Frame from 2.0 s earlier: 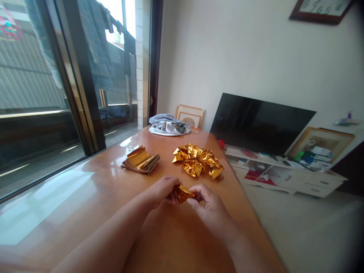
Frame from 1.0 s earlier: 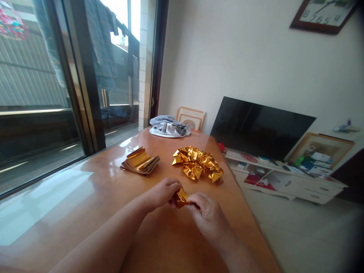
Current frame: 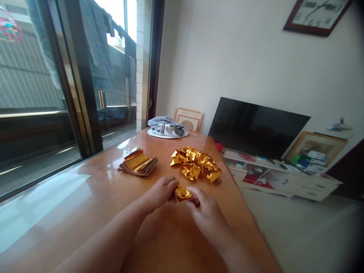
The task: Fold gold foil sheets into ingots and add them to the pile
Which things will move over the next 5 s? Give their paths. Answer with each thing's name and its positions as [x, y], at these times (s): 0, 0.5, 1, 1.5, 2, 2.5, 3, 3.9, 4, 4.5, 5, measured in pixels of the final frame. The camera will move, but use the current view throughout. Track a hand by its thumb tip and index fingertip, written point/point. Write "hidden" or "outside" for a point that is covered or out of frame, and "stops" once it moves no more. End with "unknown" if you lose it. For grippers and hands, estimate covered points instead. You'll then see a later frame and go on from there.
gold foil ingot: [182, 194] [182, 189] [185, 192] [186, 188] [187, 190] [185, 180] [187, 182] [190, 188] stops
left hand: [180, 182]/[178, 191] [180, 177]/[179, 186] [185, 183]/[182, 191] [181, 177]/[186, 183] [186, 183]/[188, 188] [176, 173]/[181, 178] [177, 177]/[183, 177] [186, 186]/[189, 183] [188, 187]/[191, 184] [188, 193]/[189, 190] [190, 194]/[192, 190]
right hand: [191, 203]/[186, 191] [194, 193]/[193, 206] [194, 194]/[193, 206] [197, 193]/[196, 203] [198, 193]/[197, 202] [197, 191]/[197, 194] [196, 188]/[194, 181] [200, 186]/[194, 191] [200, 187]/[195, 191] [193, 199]/[193, 190] [196, 202]/[197, 184]

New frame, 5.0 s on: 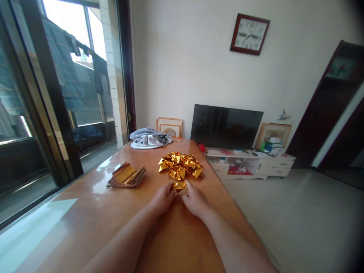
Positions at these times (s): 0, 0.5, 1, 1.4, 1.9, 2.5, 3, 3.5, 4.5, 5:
gold foil ingot: [179, 186] [179, 184] [178, 182] [178, 181] [175, 181] [170, 178] [171, 169] [170, 167] [172, 158] [171, 158]
left hand: [179, 191]/[180, 187] [179, 189]/[179, 183] [179, 186]/[179, 183] [179, 186]/[180, 182] [176, 187]/[173, 183] [174, 182]/[170, 180] [173, 169]/[172, 174] [172, 167]/[171, 172] [180, 160]/[174, 159] [180, 161]/[176, 158]
right hand: [186, 197]/[184, 182] [183, 194]/[182, 181] [182, 196]/[178, 182] [182, 196]/[178, 180] [183, 191]/[186, 177] [183, 192]/[181, 181] [181, 192]/[180, 182] [181, 192]/[179, 183] [181, 191]/[177, 184] [180, 192]/[177, 186]

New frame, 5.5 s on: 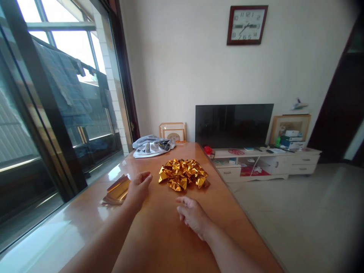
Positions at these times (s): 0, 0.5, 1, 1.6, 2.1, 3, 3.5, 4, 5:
gold foil sheet with white back: [118, 190] [118, 190] [123, 189] [123, 189] [125, 188] [133, 177] [166, 186] [188, 199] [177, 203]
left hand: [154, 175]/[150, 173] [118, 188]/[119, 187] [126, 196]/[128, 200] [126, 194]/[125, 200] [122, 195]/[123, 197] [130, 187]/[131, 188] [165, 201]/[164, 200] [182, 212]/[180, 212] [170, 199]/[171, 197]
right hand: [179, 209]/[176, 200] [176, 210]/[175, 203] [175, 210]/[175, 205] [175, 211]/[175, 205] [174, 211]/[174, 206] [174, 211]/[175, 205] [176, 206]/[186, 188] [189, 202]/[191, 192] [184, 200]/[187, 203]

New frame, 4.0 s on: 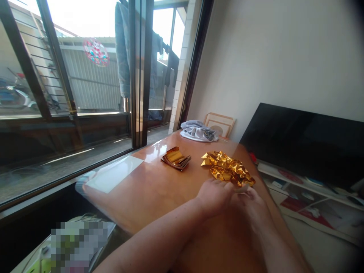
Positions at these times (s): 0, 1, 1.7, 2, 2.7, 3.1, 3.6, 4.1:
gold foil sheet with white back: [238, 190] [226, 188] [220, 194] [220, 197] [221, 200] [220, 201] [218, 198] [217, 193]
left hand: [233, 197]/[229, 195] [223, 181]/[220, 180] [213, 184]/[212, 178] [211, 188]/[209, 175] [214, 191]/[212, 182] [213, 191]/[213, 189] [212, 189]/[212, 189] [211, 191]/[212, 184]
right hand: [238, 192]/[238, 186] [233, 188]/[234, 192] [229, 192]/[231, 197] [227, 195]/[228, 199] [225, 200]/[224, 199] [226, 200]/[224, 200] [225, 196]/[228, 200] [223, 195]/[224, 200]

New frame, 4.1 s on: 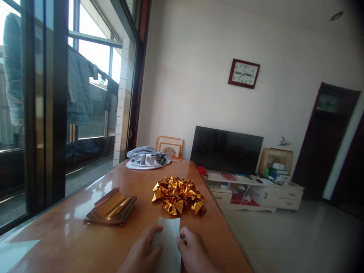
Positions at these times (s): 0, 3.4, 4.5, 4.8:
gold foil sheet with white back: [168, 243] [163, 244] stops
left hand: [160, 245]/[162, 230] outside/[158, 268] outside [155, 266]/outside
right hand: [176, 240]/[178, 246] [175, 253]/[167, 253] outside [176, 270]/outside

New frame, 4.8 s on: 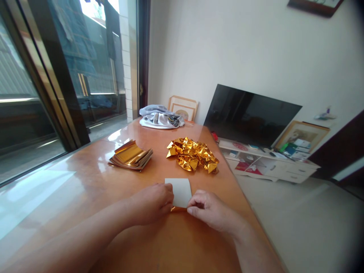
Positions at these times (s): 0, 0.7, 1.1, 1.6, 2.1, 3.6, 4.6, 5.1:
left hand: [172, 205]/[168, 212] [170, 201]/[170, 206] [169, 211]/[169, 210] [172, 201]/[167, 208] [171, 201]/[165, 206] [168, 198]/[163, 203] [176, 209]/[179, 212] [175, 211]/[179, 214]
right hand: [190, 210]/[190, 214] [191, 201]/[188, 205] [190, 205]/[190, 214] [191, 201]/[194, 208] [190, 200]/[194, 206] [190, 198]/[194, 203] [190, 199]/[195, 202] [198, 197]/[199, 200]

